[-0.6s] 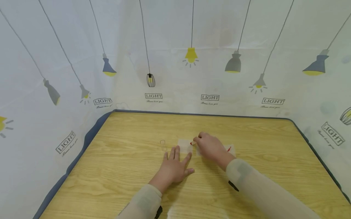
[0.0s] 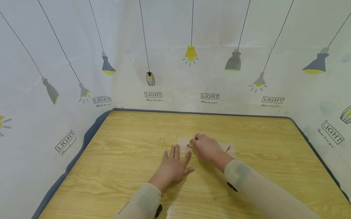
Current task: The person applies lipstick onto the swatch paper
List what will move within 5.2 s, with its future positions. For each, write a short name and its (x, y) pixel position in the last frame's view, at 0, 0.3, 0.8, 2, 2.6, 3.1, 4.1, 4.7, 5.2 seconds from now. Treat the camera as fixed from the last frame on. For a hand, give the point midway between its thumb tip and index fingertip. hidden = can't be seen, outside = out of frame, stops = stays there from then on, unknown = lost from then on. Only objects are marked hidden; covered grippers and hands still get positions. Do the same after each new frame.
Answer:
red lipstick in silver tube: (191, 145) (187, 147) (184, 150) (202, 133) (211, 136) (212, 141) (209, 147) stops
left hand: (192, 157) (192, 157) (192, 157) (193, 157) (196, 146) (204, 140) stops
right hand: (193, 144) (190, 147) (186, 150) (201, 132) (209, 135) (210, 139) (208, 145) stops

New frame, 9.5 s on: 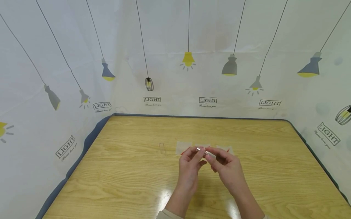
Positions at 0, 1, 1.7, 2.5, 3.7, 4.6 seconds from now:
clear plastic lipstick cap: (162, 148) (162, 148) (162, 148) (162, 147) (167, 144) (184, 147)
left hand: (203, 147) (165, 138) (164, 145) (165, 146) (173, 141) (190, 147)
right hand: (205, 151) (208, 147) (209, 148) (208, 150) (205, 147) (210, 144)

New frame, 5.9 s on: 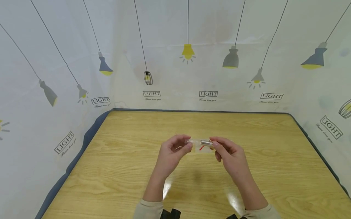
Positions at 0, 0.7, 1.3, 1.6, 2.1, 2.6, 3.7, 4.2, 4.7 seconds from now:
red lipstick in silver tube: (209, 144) (208, 145) (207, 146) (206, 148) (206, 148) (206, 149) (202, 150) (205, 155) (213, 155)
clear plastic lipstick cap: (189, 143) (184, 140) (188, 146) (192, 146) (196, 146) (198, 148) (197, 146) (203, 150) (213, 151)
left hand: (191, 140) (189, 137) (193, 143) (197, 144) (197, 145) (198, 147) (198, 141) (202, 144) (213, 145)
right hand: (210, 139) (209, 140) (207, 142) (206, 143) (205, 145) (204, 148) (204, 149) (202, 153) (208, 152)

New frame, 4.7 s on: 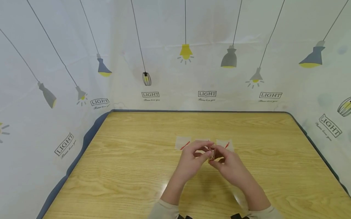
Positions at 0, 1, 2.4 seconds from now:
red lipstick in silver tube: (212, 155) (247, 152) (248, 152)
clear plastic lipstick cap: (212, 151) (248, 148) (249, 148)
left hand: (211, 145) (242, 145) (244, 146)
right hand: (207, 152) (242, 150) (244, 149)

